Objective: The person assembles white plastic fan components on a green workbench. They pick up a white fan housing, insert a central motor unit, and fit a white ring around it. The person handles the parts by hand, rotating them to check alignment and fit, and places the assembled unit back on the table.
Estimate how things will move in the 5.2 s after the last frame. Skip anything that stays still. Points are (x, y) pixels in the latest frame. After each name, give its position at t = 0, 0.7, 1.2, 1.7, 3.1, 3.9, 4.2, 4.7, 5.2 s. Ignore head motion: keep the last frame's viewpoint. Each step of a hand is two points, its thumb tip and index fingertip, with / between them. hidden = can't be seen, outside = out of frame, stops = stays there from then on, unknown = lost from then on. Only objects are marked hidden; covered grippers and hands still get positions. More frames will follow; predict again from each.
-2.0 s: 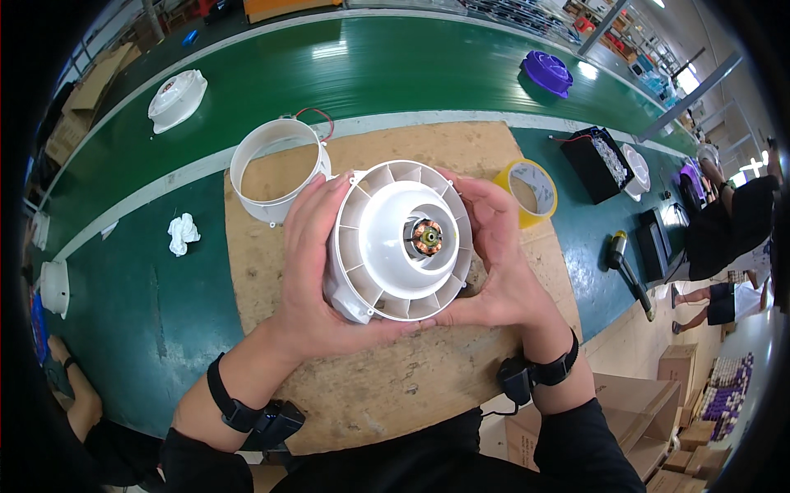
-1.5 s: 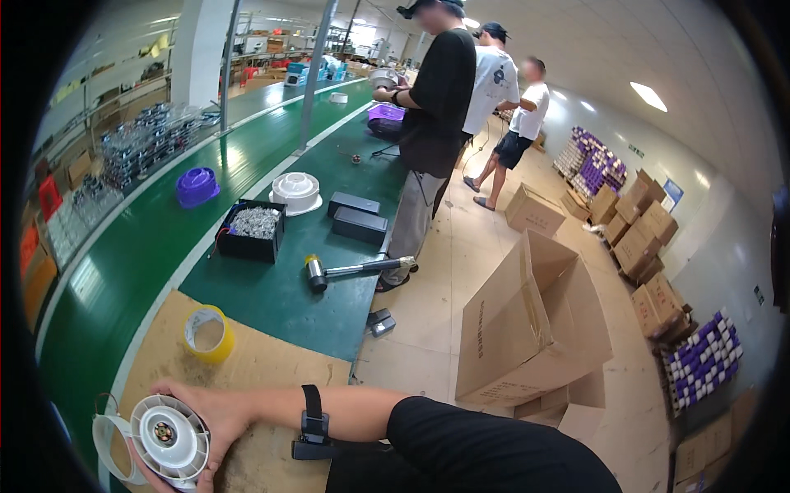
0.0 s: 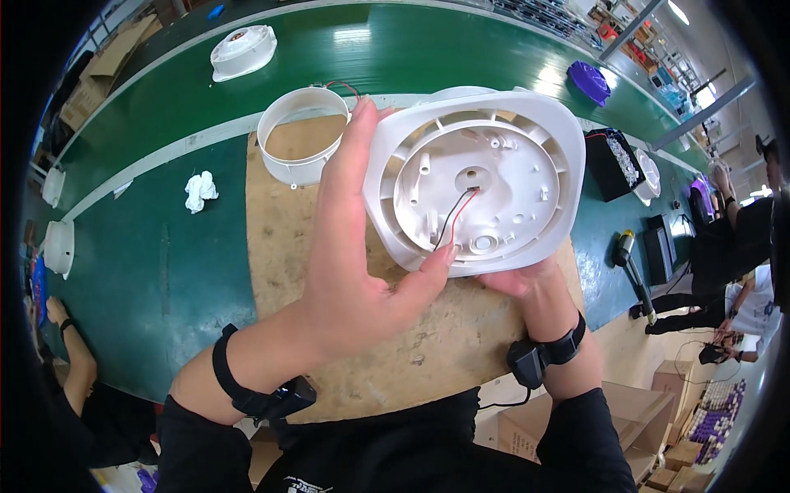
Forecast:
white fan housing with motor: (475, 182) (458, 178) (437, 190) (435, 190) (426, 193) (430, 188) (431, 187) (433, 185) (437, 180)
white plastic ring with wire: (304, 134) (304, 134) (304, 134) (304, 134) (304, 134) (307, 132) (330, 119) (415, 170) (441, 173)
left hand: (426, 239)/(364, 100) (420, 234)/(436, 176) (391, 230)/(406, 173) (310, 193)/(403, 172) (368, 225)/(409, 179) (327, 165)/(264, 103) (351, 174)/(283, 84) (421, 237)/(367, 112) (445, 248)/(381, 94)
right hand: (556, 175)/(465, 159) (549, 172)/(448, 168) (475, 276)/(489, 144) (415, 283)/(513, 157) (421, 286)/(490, 160) (428, 248)/(488, 153) (429, 247)/(494, 148) (429, 251)/(489, 148) (456, 238)/(514, 134)

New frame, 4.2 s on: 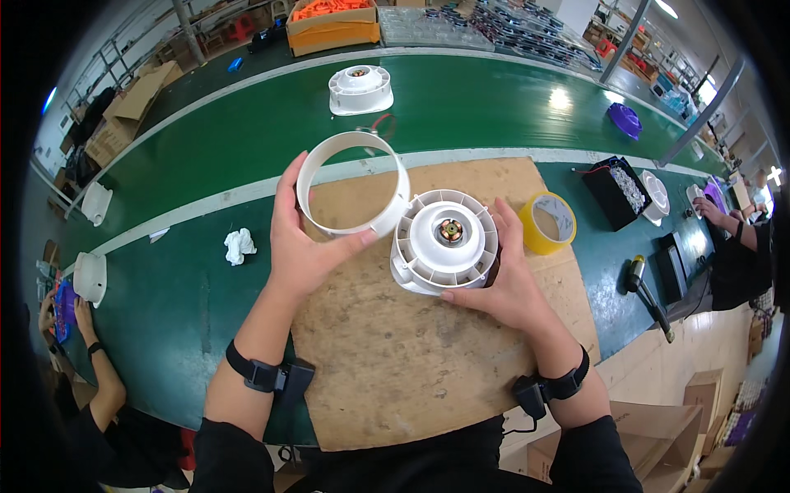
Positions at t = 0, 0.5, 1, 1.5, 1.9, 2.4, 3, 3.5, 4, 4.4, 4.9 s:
white fan housing with motor: (444, 243) (445, 242) (446, 240) (444, 241) (444, 243) (444, 244) (449, 246) (456, 243) (452, 232) (339, 95) (363, 114)
white plastic ring with wire: (353, 186) (429, 230) (451, 231) (448, 225) (452, 226) (453, 229) (453, 233) (449, 233) (430, 211) (322, 91) (339, 112)
left hand: (374, 236)/(309, 154) (436, 288)/(385, 180) (457, 297)/(394, 169) (426, 287)/(396, 188) (420, 280)/(398, 190) (409, 271)/(401, 196) (414, 285)/(407, 199) (454, 300)/(394, 183) (441, 272)/(386, 165) (347, 119)/(283, 81) (330, 146)/(295, 113)
right hand: (446, 295)/(500, 200) (446, 299)/(495, 200) (468, 287)/(512, 190) (469, 280)/(495, 199) (467, 287)/(494, 199) (460, 290)/(494, 206) (461, 299)/(488, 210) (466, 298)/(486, 210) (487, 268)/(508, 195) (487, 244)/(487, 214) (464, 250)/(460, 236)

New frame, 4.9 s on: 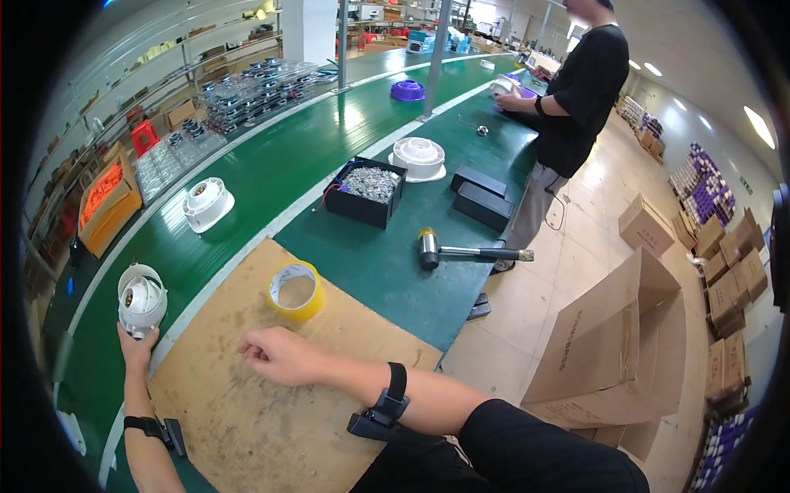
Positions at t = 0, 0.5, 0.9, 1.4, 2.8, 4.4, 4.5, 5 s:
white fan housing with motor: (143, 302) (182, 244) stops
white plastic ring with wire: (142, 296) (148, 281) (133, 275) (148, 279) (198, 210) stops
left hand: (152, 329)/(119, 316) (163, 317)/(144, 283) (145, 295)/(131, 296) (150, 291)/(136, 293) (142, 281)/(118, 258) (175, 380)/(193, 374) (164, 357)/(181, 367) (155, 366)/(175, 379)

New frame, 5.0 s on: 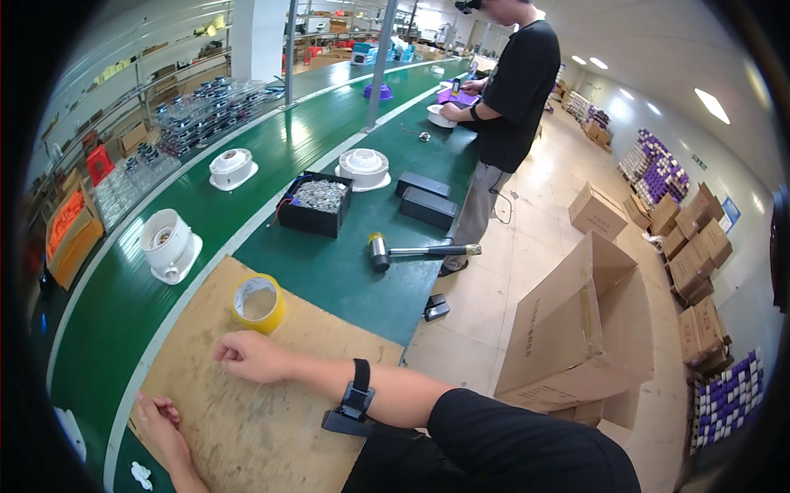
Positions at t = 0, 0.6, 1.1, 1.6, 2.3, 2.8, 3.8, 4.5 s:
white fan housing with motor: hidden hidden hidden hidden (77, 385) (165, 412) (180, 412) (180, 412)
white plastic ring with wire: hidden hidden hidden hidden hidden (136, 410) (151, 427) (139, 428)
left hand: (136, 391)/(157, 403) (141, 380)/(141, 371) unknown
right hand: (226, 366)/(220, 358) (247, 350)/(241, 345) (243, 354)/(237, 349) (247, 361)/(241, 355) (239, 365)/(233, 359) (228, 376)/(219, 355) (230, 399)/(204, 374) (237, 416)/(200, 375)

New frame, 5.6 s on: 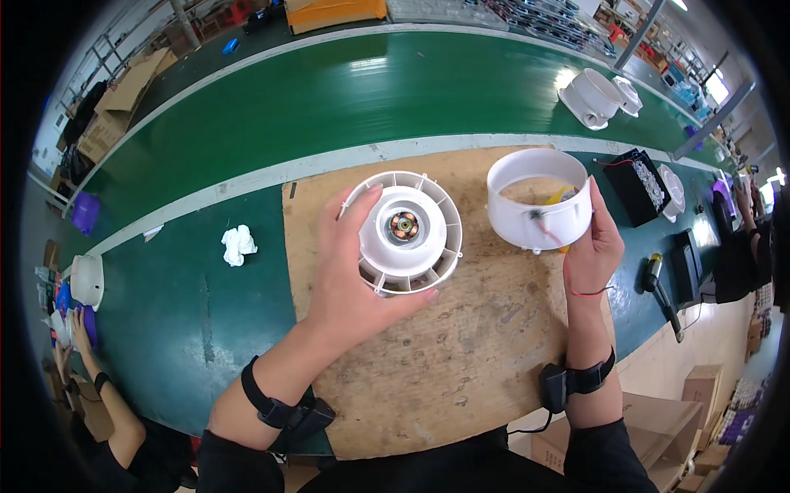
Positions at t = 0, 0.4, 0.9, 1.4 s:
white fan housing with motor: (401, 233) (389, 221) (405, 230) (439, 262)
white plastic ring with wire: (538, 200) (496, 204) (513, 205) (513, 205)
left hand: (426, 293)/(377, 191) (418, 292)/(349, 193) (429, 310)/(401, 267) (462, 356)/(400, 242)
right hand: (582, 204)/(587, 177) (543, 227)/(539, 196) (581, 210)/(574, 196) (553, 252)/(537, 214)

